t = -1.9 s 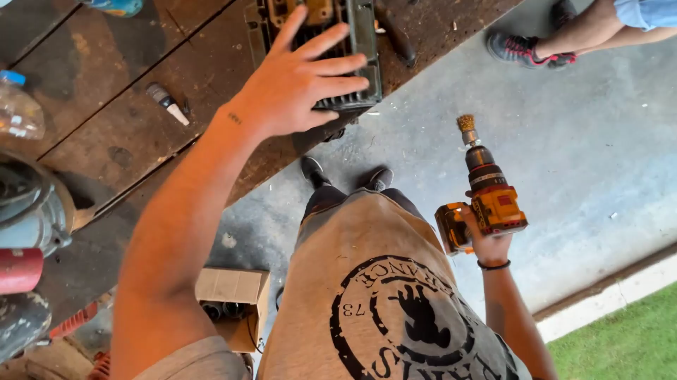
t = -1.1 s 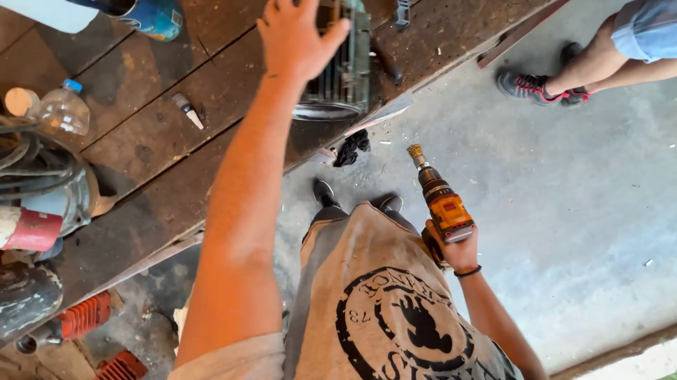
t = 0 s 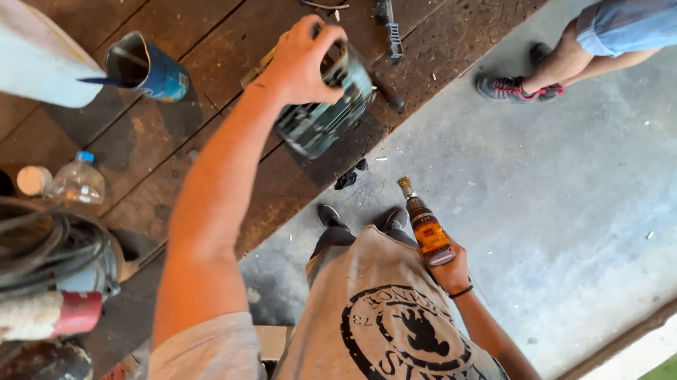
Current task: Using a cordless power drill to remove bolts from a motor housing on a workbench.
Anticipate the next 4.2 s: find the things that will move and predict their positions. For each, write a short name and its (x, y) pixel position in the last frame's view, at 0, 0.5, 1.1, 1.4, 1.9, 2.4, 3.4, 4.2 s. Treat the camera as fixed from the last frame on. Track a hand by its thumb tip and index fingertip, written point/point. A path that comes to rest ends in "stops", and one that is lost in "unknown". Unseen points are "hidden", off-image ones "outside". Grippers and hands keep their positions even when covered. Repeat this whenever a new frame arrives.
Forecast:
orange cordless drill with wire brush: (427, 230) (403, 249) (426, 205) (426, 194) (398, 208) (377, 196) (379, 189) (382, 183)
finned metal motor housing: (315, 97) (295, 105) (294, 100) (293, 106) stops
left hand: (339, 96)/(343, 42) (284, 147)/(333, 113) (329, 152)/(299, 120) (382, 193)/(376, 185) (394, 182)/(397, 180) (371, 180)/(372, 176) (375, 163)/(374, 165) (379, 161)/(382, 165)
right hand: (423, 260)/(433, 239) (395, 271)/(410, 242) (434, 221)/(437, 212) (427, 220)/(427, 194) (396, 212)/(392, 197) (375, 218)/(379, 204) (380, 201)/(383, 194) (380, 196)/(382, 186)

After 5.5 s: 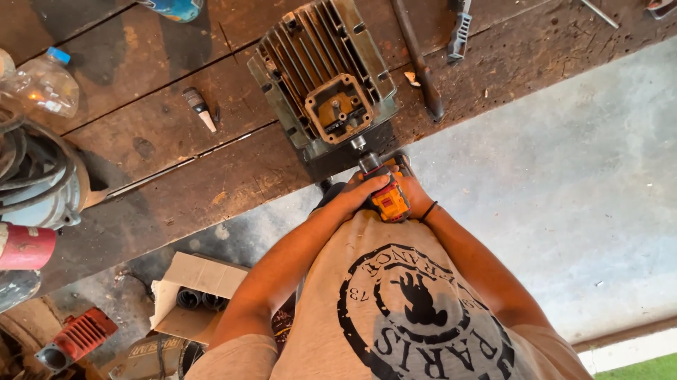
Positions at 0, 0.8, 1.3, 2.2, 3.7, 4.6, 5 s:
left hand: (389, 181)/(389, 180) (389, 182)/(387, 182) (404, 178)/(403, 180) (378, 187)/(375, 186) (381, 188)/(376, 182) (401, 176)/(397, 174) (401, 178)/(395, 175)
right hand: (380, 199)/(387, 191) (378, 208)/(382, 198) (387, 202)/(391, 194) (374, 206)/(378, 194) (371, 196)/(378, 192) (387, 185)/(387, 175) (391, 184)/(390, 176)

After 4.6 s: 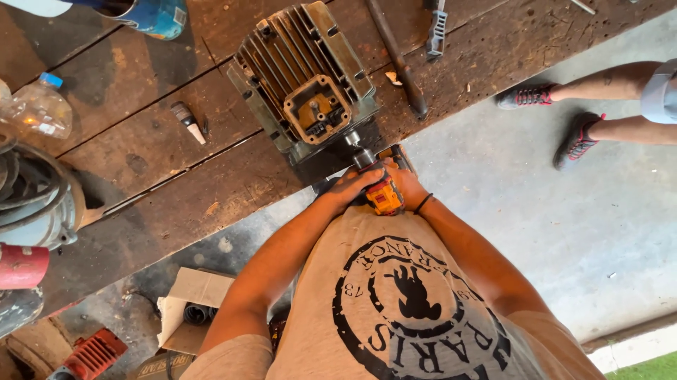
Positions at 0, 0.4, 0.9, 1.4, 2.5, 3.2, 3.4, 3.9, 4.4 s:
orange cordless drill with wire brush: (379, 188) (380, 185) (366, 192) (378, 186) (371, 192) (356, 203) (354, 205) (347, 206) (357, 208)
left hand: (385, 173)/(382, 172) (385, 175)/(381, 173) (371, 181)/(366, 179) (376, 172)/(362, 174) (373, 178)/(369, 177) (355, 197)/(355, 195) (352, 199)/(354, 198) (350, 198)/(354, 196) (359, 201)/(360, 203)
right hand: (377, 185)/(377, 175) (382, 184)/(381, 176) (367, 194)/(373, 189) (377, 186)/(379, 178) (368, 191)/(369, 184) (355, 203)/(363, 201) (352, 206)/(359, 202) (346, 211)/(350, 202) (353, 216)/(358, 204)

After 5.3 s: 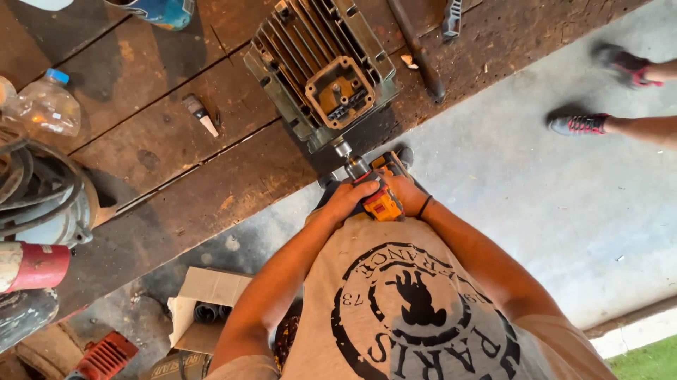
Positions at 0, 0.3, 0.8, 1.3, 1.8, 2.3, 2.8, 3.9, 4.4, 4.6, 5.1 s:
orange cordless drill with wire brush: (376, 194) (381, 194) (386, 191) (391, 188) (401, 182) (409, 175) (396, 179) (389, 181) (399, 179) (405, 178) (406, 172)
left hand: (379, 187)/(376, 189) (386, 184)/(374, 183) (389, 180)/(380, 181) (389, 176)/(384, 177) (403, 172)/(395, 171) (407, 160)/(408, 160) (399, 159)/(398, 165) (383, 143)/(399, 156) (392, 145)/(404, 155) (397, 145)/(409, 153) (389, 144)/(412, 143)
right hand: (370, 203)/(368, 183) (375, 202)/(374, 183) (378, 198)/(375, 179) (386, 197)/(383, 178) (393, 189)/(392, 175) (402, 187)/(400, 173) (395, 191)/(395, 178) (384, 199)/(389, 183) (407, 198)/(401, 162) (414, 201)/(406, 165) (422, 198)/(408, 152)

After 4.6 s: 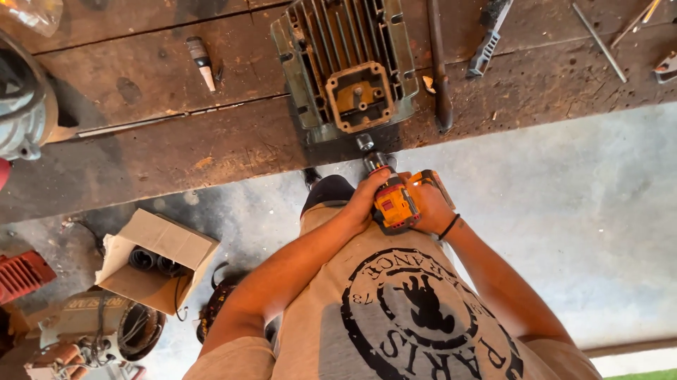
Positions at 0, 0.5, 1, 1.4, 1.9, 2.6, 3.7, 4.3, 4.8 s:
orange cordless drill with wire brush: (391, 197) (394, 191) (385, 199) (378, 202) (377, 201) (377, 199) (372, 200) (358, 199) (374, 194)
left hand: (396, 167)/(404, 177) (389, 163)/(409, 168) (378, 166)/(402, 171) (373, 172)/(398, 179) (371, 170)/(393, 176) (373, 168)/(391, 176) (370, 175)/(380, 179) (362, 179)/(365, 180) (386, 171)/(386, 174)
right hand: (392, 219)/(394, 183) (400, 219)/(400, 172) (386, 221)/(391, 180) (380, 228)/(386, 184) (381, 228)/(385, 182) (381, 228)/(385, 186) (372, 230)/(376, 179) (360, 208)/(369, 195) (376, 201)/(384, 186)

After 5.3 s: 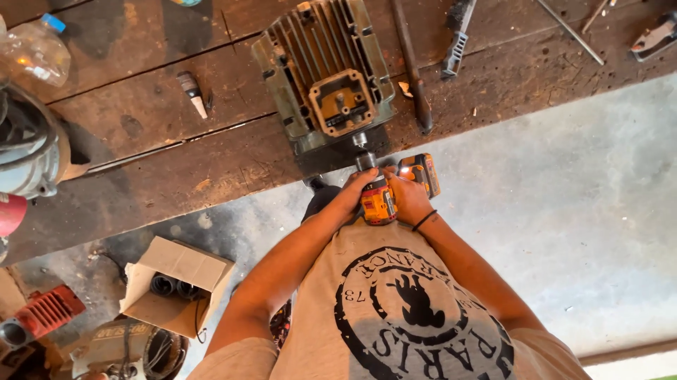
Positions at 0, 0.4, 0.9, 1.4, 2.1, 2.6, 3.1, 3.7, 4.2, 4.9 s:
orange cordless drill with wire brush: (377, 194) (362, 198) (382, 191) (379, 191) (379, 192) (388, 189) (394, 185) (384, 188) (388, 188) (363, 197)
left hand: (383, 166)/(392, 173) (364, 173)/(366, 177) (395, 163)/(394, 172) (384, 166)/(384, 176) (380, 165)/(382, 175) (394, 160)/(394, 167) (399, 160)/(399, 167) (393, 162)/(394, 166) (401, 160)/(401, 162) (364, 176)/(368, 178)
right hand: (381, 198)/(381, 178) (369, 210)/(367, 185) (388, 202)/(391, 184) (390, 207)/(386, 171) (391, 219)/(387, 174) (393, 194)/(394, 176) (399, 190)/(402, 174) (395, 188)/(394, 179) (396, 187)/(398, 179) (371, 204)/(373, 191)

